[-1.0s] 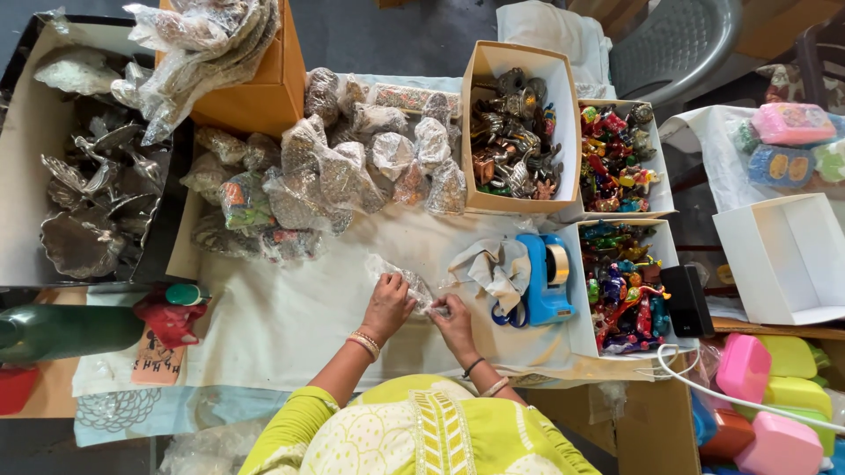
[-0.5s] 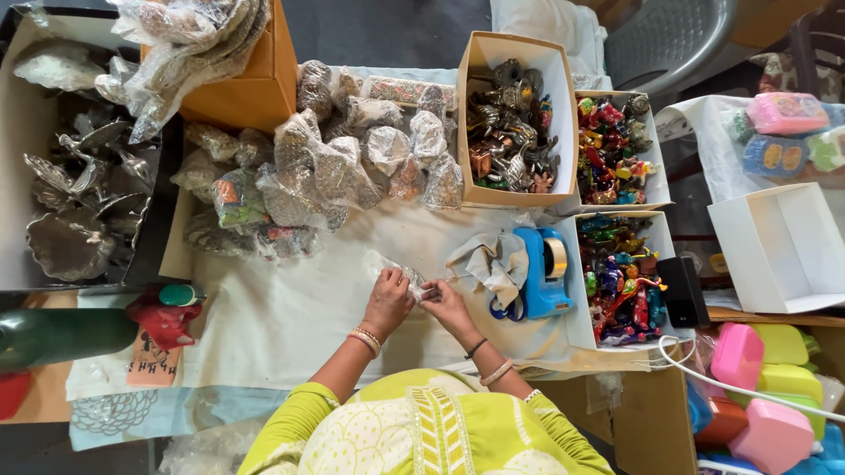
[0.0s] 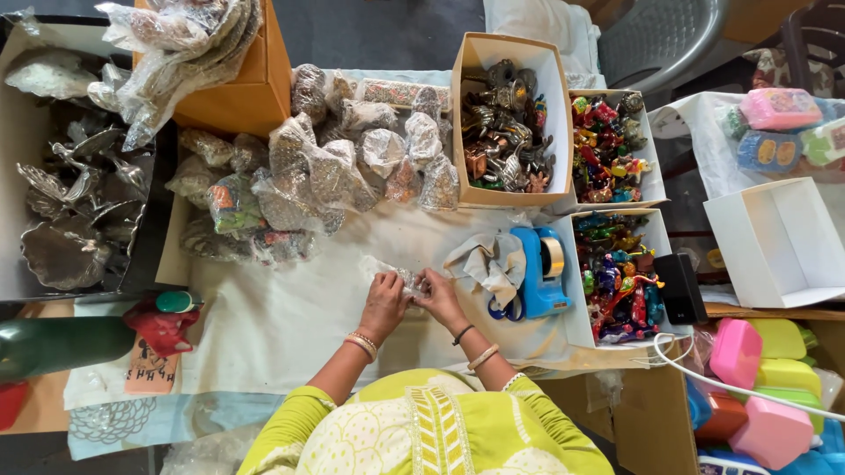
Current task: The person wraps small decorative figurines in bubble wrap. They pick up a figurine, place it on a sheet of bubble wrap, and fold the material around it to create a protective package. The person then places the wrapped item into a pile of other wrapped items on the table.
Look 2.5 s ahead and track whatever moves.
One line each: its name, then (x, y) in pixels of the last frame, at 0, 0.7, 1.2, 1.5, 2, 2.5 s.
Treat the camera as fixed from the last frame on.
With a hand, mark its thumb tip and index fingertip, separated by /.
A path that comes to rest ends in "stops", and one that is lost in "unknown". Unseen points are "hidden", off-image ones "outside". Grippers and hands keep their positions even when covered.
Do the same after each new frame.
left hand: (409, 299)/(403, 287) (375, 295)/(371, 279) (377, 272)/(375, 265) (398, 292)/(398, 287) (400, 311)/(406, 296) (399, 297)/(400, 292)
right hand: (412, 299)/(420, 282) (419, 302)/(388, 283) (417, 302)/(390, 286) (413, 302)/(402, 287) (417, 297)/(409, 282) (417, 297)/(414, 288)

